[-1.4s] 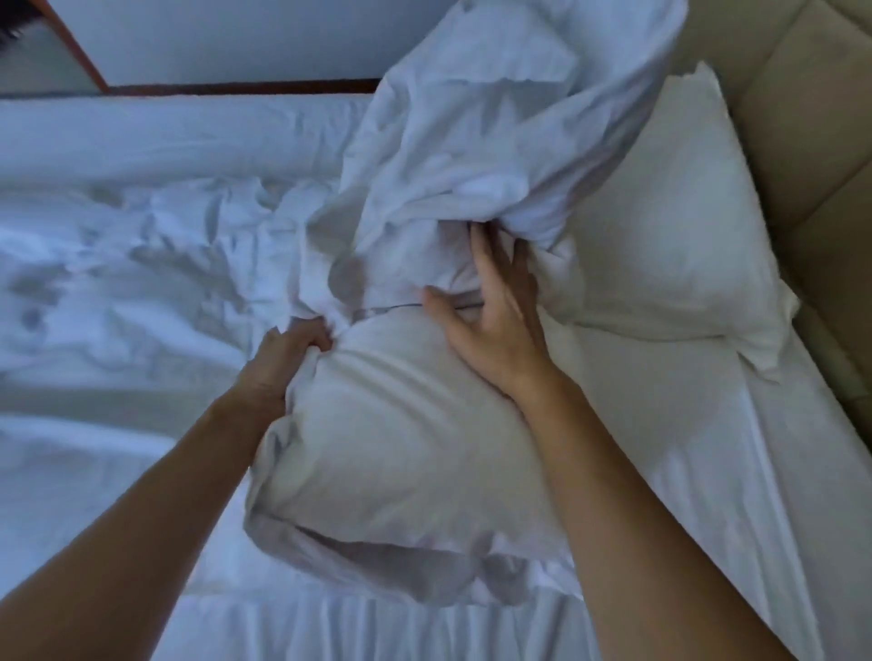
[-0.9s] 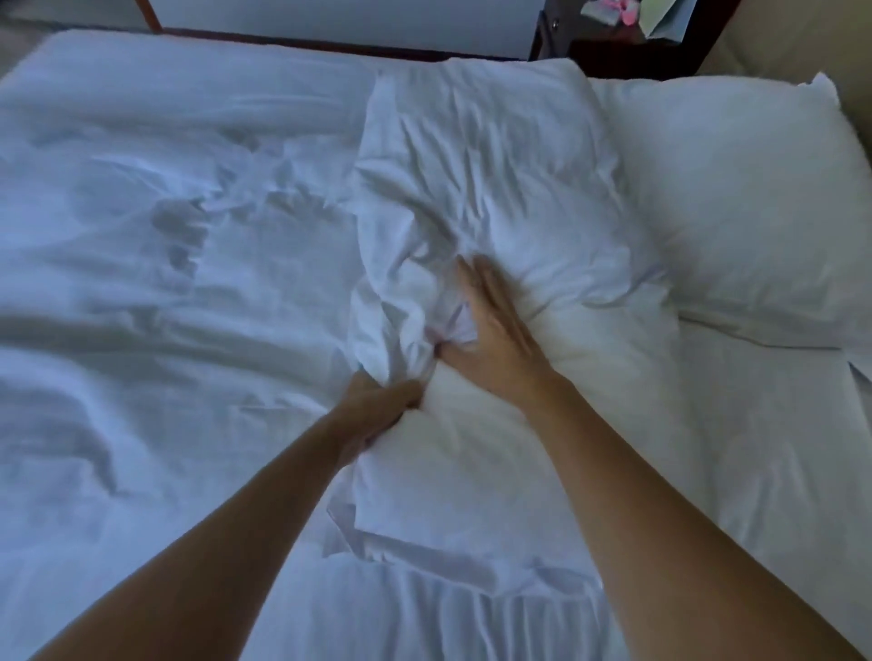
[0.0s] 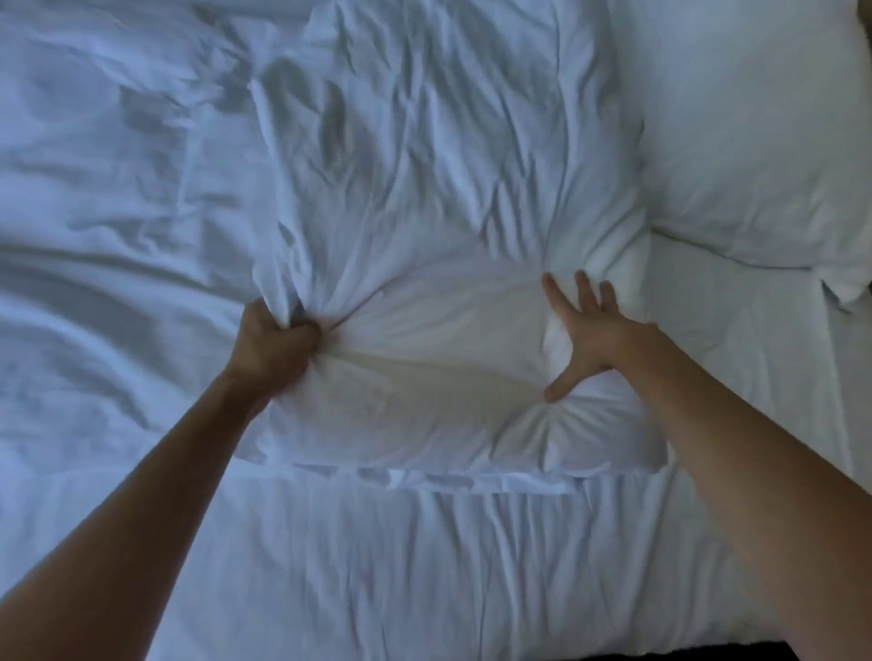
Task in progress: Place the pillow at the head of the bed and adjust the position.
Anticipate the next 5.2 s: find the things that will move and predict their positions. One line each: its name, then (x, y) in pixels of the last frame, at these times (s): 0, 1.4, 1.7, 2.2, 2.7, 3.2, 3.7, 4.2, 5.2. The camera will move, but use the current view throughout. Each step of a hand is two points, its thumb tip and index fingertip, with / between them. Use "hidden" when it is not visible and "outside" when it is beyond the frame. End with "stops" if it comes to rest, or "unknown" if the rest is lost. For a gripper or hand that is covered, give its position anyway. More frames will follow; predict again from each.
white duvet: (381, 245) (458, 218) (463, 153) (474, 191) (465, 204) (448, 221) (413, 259) (381, 263) (59, 280)
left hand: (316, 337)/(317, 331) (437, 283)/(466, 181) (453, 242)/(453, 186) (463, 151)/(455, 58) (459, 158)/(447, 82) (413, 164)/(403, 132) (404, 320)/(382, 275) (382, 367)/(346, 317) (109, 414)/(96, 374)
right hand: (543, 405)/(543, 275) (525, 283)/(530, 184) (524, 226)/(525, 187) (536, 173)/(514, 72) (525, 180)/(495, 88) (520, 170)/(521, 150) (530, 304)/(559, 271) (497, 366)/(557, 313) (156, 377)/(237, 322)

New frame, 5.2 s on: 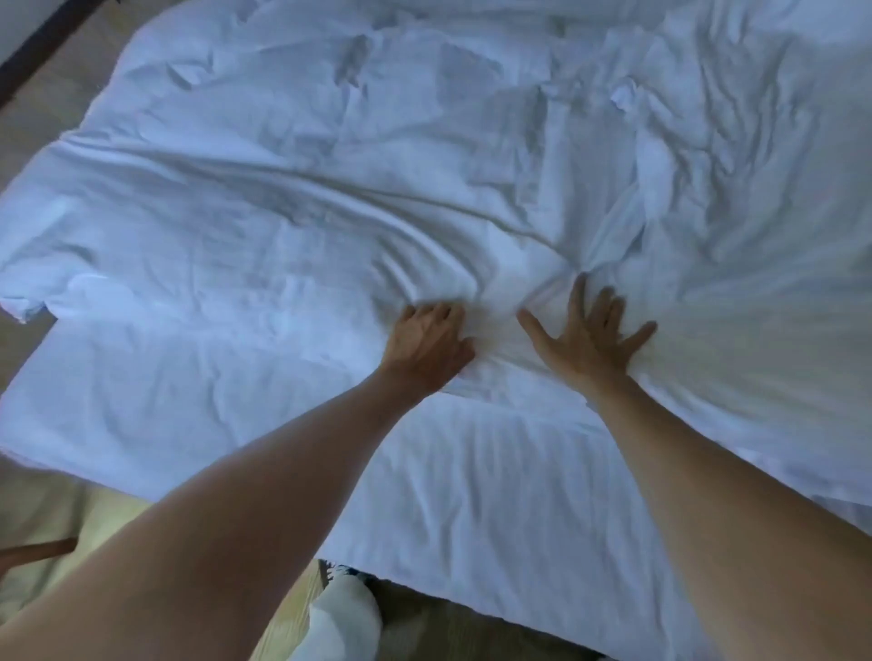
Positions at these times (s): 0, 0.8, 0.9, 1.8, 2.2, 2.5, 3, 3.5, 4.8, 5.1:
white duvet: (463, 218) (240, 166) (239, 171) (500, 151) (579, 154) (588, 184) (583, 207) (572, 233) (561, 183) (565, 169)
left hand: (470, 338)/(457, 304) (46, 227)/(107, 259) (66, 231)/(88, 248) (393, 275)/(445, 255) (441, 300)/(457, 289) (468, 347)/(487, 344) (447, 371)/(452, 365) (426, 387)/(438, 375) (479, 236)/(488, 175) (480, 150)/(473, 55)
right hand: (521, 312)/(574, 280) (229, 311)/(272, 236) (227, 317)/(271, 236) (476, 187)/(558, 213) (588, 239)/(574, 242) (569, 359)/(580, 348) (574, 359)/(633, 381) (583, 403)/(593, 409) (604, 94)/(644, 114) (598, 44)/(618, 84)

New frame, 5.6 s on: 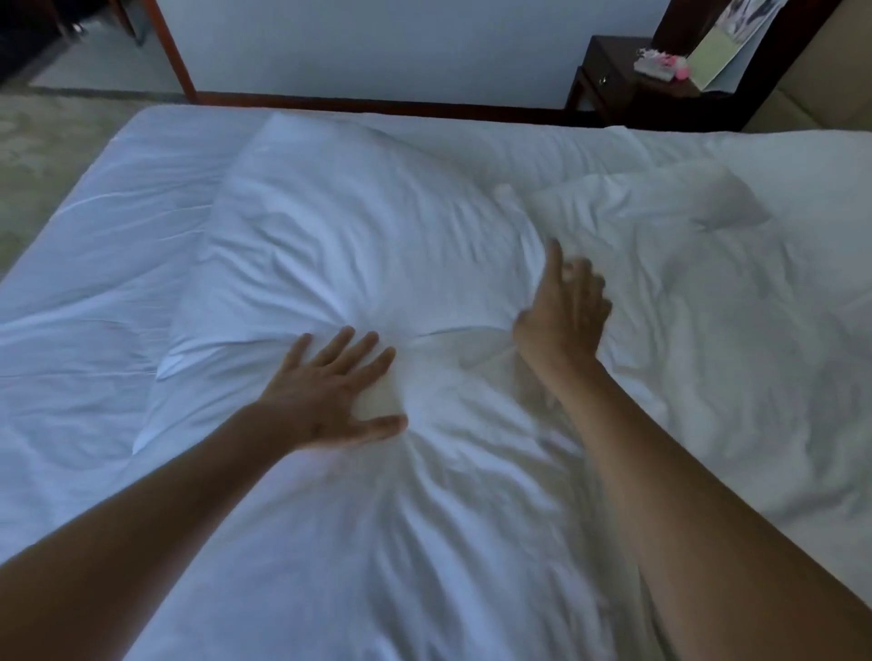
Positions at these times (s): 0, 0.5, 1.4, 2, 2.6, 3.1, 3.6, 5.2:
white duvet: (456, 382) (415, 363) (417, 359) (474, 427) (533, 484) (492, 478) (444, 452) outside
left hand: (405, 418)/(393, 341) (356, 342)/(345, 248) (390, 315)/(360, 264) (379, 450)/(357, 400) outside/(343, 643) outside/(154, 575) (217, 620)/(88, 546) outside
right hand: (529, 308)/(551, 248) (392, 337)/(425, 250) (387, 299)/(432, 258) (405, 450)/(448, 394) outside/(521, 564) outside/(502, 541) (461, 658)/(491, 514) unknown

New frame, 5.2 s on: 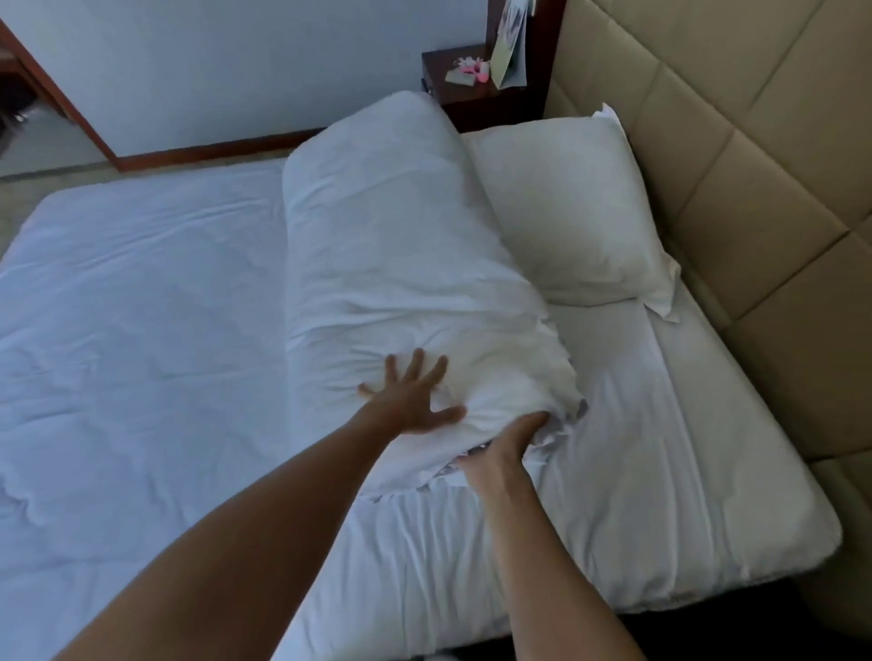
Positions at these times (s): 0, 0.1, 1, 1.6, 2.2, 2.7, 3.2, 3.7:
white duvet: (416, 293) (406, 289) (411, 326) (414, 332) (408, 412) (406, 405) (411, 448) (415, 434)
left hand: (463, 413)/(442, 357) (457, 411)/(433, 357) (357, 436)/(289, 393) (341, 414)/(311, 419) (215, 535)/(230, 587) (266, 434)/(236, 461) (287, 430)/(254, 467) (226, 427)/(225, 475)

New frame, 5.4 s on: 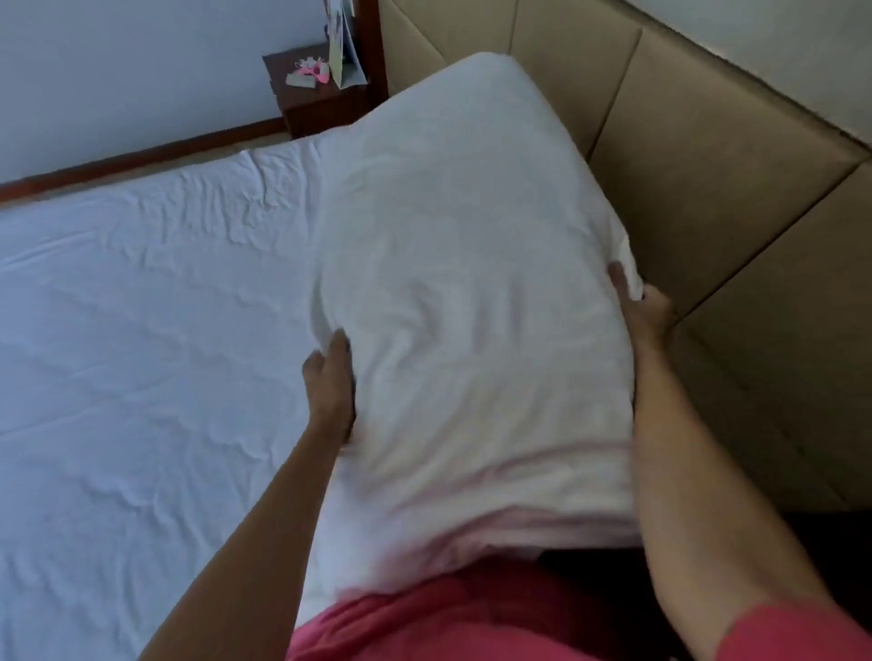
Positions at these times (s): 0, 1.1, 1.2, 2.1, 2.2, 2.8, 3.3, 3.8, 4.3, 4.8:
white duvet: (477, 313) (487, 364) (487, 364) (487, 364) (486, 359) (503, 380) (492, 340) (476, 313) stops
white pillow: (245, 253) (245, 253) (245, 253) (245, 253) (245, 253) (375, 159) (351, 113) outside outside hidden
left hand: (342, 337)/(352, 354) (410, 327)/(422, 339) (411, 314)/(424, 325) (363, 214)/(371, 217) (353, 210)/(359, 215) (361, 246)/(329, 258) (354, 179)/(348, 182) (361, 42)/(345, 34) outside outside
right hand: (610, 263)/(613, 291) (532, 314)/(530, 319) (533, 298)/(531, 302) (427, 189)/(445, 159) (413, 199)/(435, 161) (413, 244)/(439, 205) (416, 233)/(443, 197) (418, 145)/(441, 137) (401, 33)/outside (686, 0)/outside

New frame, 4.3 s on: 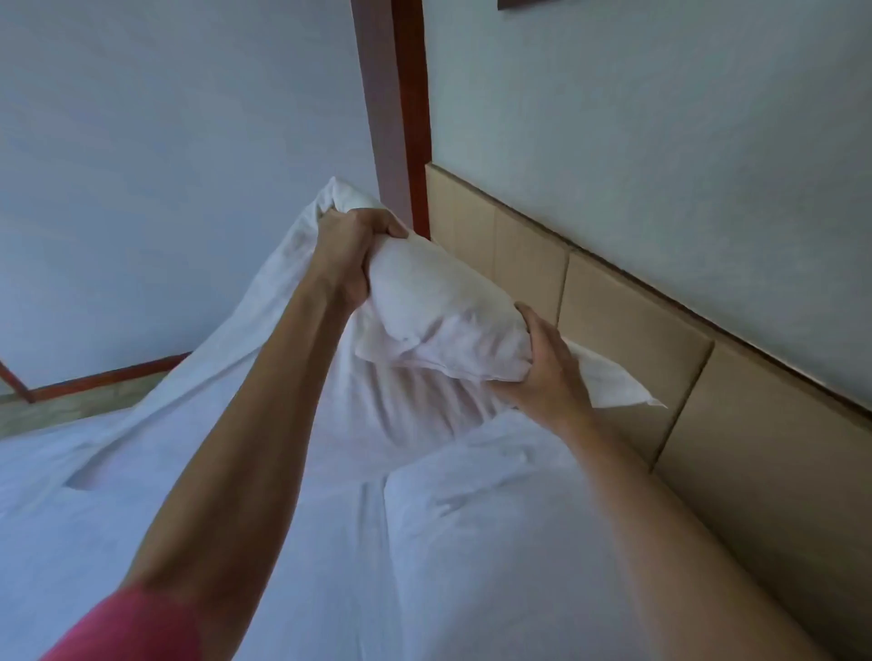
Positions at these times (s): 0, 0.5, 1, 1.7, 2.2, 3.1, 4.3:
white pillow: (388, 354) (559, 354) (612, 645) outside outside (609, 643) outside
left hand: (403, 245)/(399, 232) (699, 267)/(690, 227) (612, 645)/(626, 641) outside outside (477, 607)/(481, 634) outside
right hand: (472, 378)/(516, 306) (824, 421)/outside outside outside/(694, 600) (615, 659)/(693, 626) (765, 613)/(756, 624) outside

